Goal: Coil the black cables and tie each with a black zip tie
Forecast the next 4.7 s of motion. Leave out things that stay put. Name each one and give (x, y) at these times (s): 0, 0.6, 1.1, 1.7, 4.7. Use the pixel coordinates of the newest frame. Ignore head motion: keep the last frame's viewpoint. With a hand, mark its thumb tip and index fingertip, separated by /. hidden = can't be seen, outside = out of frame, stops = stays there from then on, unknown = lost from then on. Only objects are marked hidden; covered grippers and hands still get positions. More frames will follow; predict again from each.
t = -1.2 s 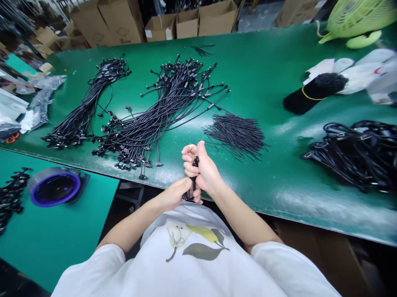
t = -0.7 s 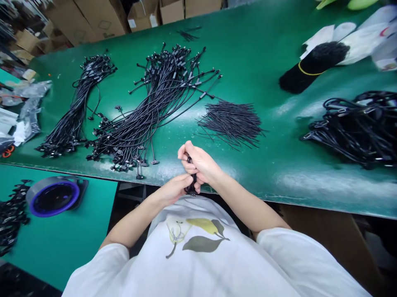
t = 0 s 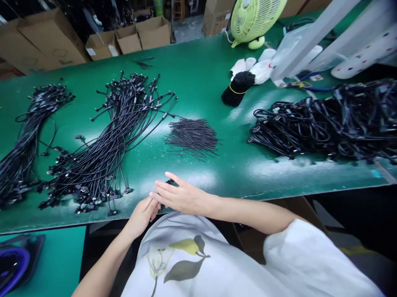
coiled black cable: (166, 190) (169, 206) (161, 191) (162, 181) (160, 179)
black zip tie: hidden hidden (218, 141) (173, 187) hidden
left hand: (161, 198)/(160, 210) (170, 204)/(168, 214) (161, 193)/(164, 200) (160, 189)/(166, 180) (162, 188)/(169, 180)
right hand: (167, 201)/(153, 197) (173, 204)/(175, 201) (221, 139)/(220, 141) (176, 185)/(176, 188) (159, 184)/(162, 189)

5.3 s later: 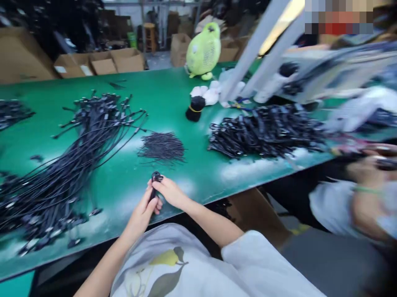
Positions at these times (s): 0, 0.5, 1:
left hand: (158, 197)/(159, 188) (121, 198)/(128, 194) (41, 168)/(44, 167)

